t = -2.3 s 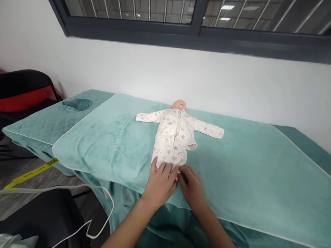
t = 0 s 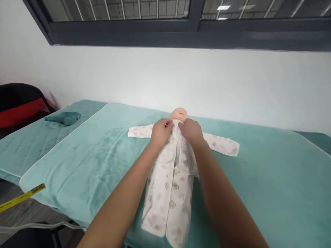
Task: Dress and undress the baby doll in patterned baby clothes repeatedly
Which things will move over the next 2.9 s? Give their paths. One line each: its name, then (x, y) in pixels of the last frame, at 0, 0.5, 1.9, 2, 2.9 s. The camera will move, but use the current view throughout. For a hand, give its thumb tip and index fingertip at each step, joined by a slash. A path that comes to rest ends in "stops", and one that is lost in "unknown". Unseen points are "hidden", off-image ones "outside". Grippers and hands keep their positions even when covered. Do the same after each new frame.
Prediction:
left hand: (172, 124)/(174, 124) (176, 118)/(176, 122) (180, 117)/(177, 120) (180, 116)/(178, 120) (177, 120)/(174, 115)
right hand: (180, 124)/(183, 128) (179, 117)/(179, 122) (179, 120)/(178, 120) (178, 121)/(178, 120) (176, 123)/(179, 118)

